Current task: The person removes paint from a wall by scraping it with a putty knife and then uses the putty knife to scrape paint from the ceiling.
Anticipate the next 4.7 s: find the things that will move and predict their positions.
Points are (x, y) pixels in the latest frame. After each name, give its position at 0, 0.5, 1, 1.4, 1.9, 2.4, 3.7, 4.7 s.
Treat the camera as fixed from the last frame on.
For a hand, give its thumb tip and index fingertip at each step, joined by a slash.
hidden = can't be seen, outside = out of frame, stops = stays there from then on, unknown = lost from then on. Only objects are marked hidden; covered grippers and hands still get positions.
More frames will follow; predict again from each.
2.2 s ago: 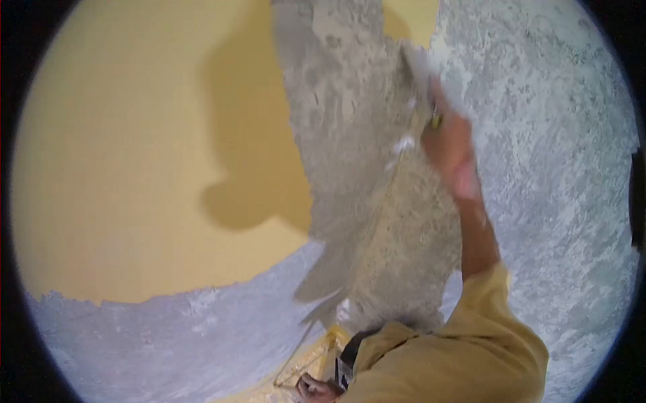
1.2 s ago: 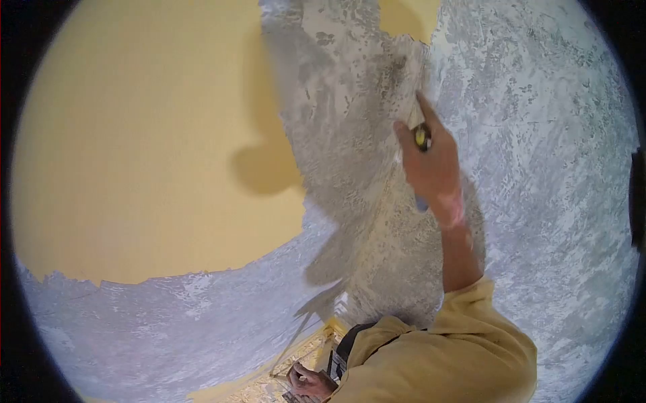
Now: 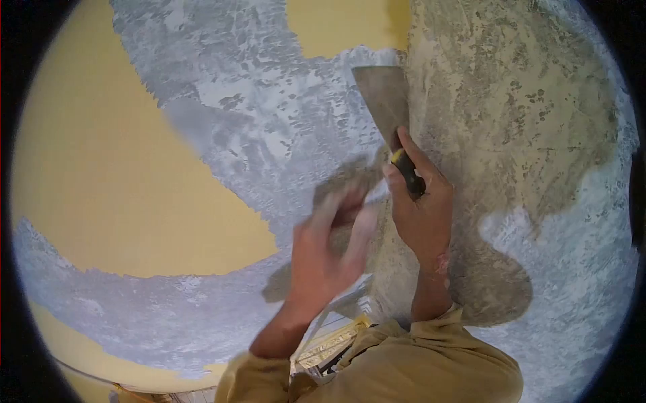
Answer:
putty knife with gray and yellow handle: (392, 136) (400, 138) (410, 134) (404, 129) (408, 136) (406, 130) (386, 170) (383, 173)
left hand: (367, 212)/(358, 192) (390, 101)/(380, 127) (395, 86)/(390, 118) (392, 78)/(382, 113) (401, 87)/(388, 123) (401, 65)/(394, 100) (356, 115)/(355, 151) (353, 101)/(353, 137)
right hand: (393, 169)/(403, 133) (421, 166)/(396, 180) (422, 153)/(397, 177) (409, 144)/(387, 167) (425, 150)/(400, 176) (415, 137)/(395, 167) (410, 179)/(381, 215) (397, 158)/(375, 192)

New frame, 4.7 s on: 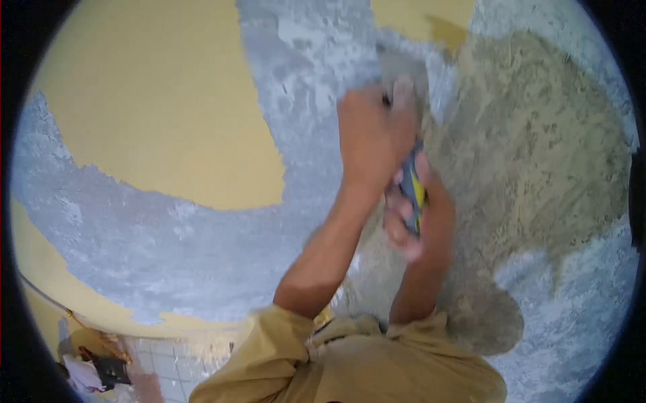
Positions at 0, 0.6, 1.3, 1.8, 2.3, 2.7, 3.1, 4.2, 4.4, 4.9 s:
putty knife with gray and yellow handle: (412, 147) (415, 104) (428, 98) (418, 104) (417, 98) (457, 25) (439, 20) (440, 102) (436, 122) (467, 87)
left hand: (406, 80)/(394, 111) (412, 32)/(398, 69) (404, 39)/(391, 58) (407, 44)/(397, 56) (415, 18)/(412, 30) outside outside (439, 42)/(423, 46) (433, 58)/(420, 63) (448, 42)/(435, 49)
right hand: (426, 140)/(400, 161) (437, 115)/(408, 134) (443, 107)/(420, 127) (433, 104)/(408, 120) (436, 83)/(411, 98) (463, 38)/(437, 37) (453, 24)/(445, 46) (452, 87)/(430, 111) (459, 111)/(445, 134) (472, 84)/(457, 107)

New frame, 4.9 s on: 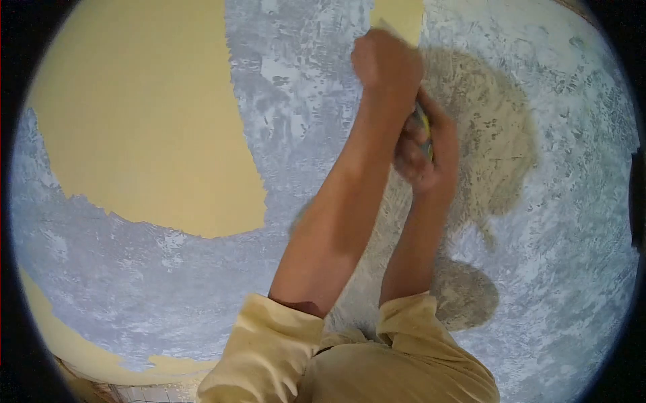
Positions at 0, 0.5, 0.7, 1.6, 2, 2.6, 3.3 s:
putty knife with gray and yellow handle: (417, 105) (401, 141) (401, 140) (402, 142) (392, 139) stops
left hand: (399, 69)/(388, 76) (394, 90)/(381, 101) (395, 88)/(381, 100) (392, 87)/(380, 101) (392, 84)/(376, 96) (399, 94)/(387, 108) (397, 89)/(386, 106)
right hand: (420, 102)/(410, 123) (414, 138)/(403, 158) (413, 137)/(401, 157) (408, 136)/(398, 162) (399, 133)/(383, 154) (413, 143)/(395, 152) (398, 134)/(379, 152)

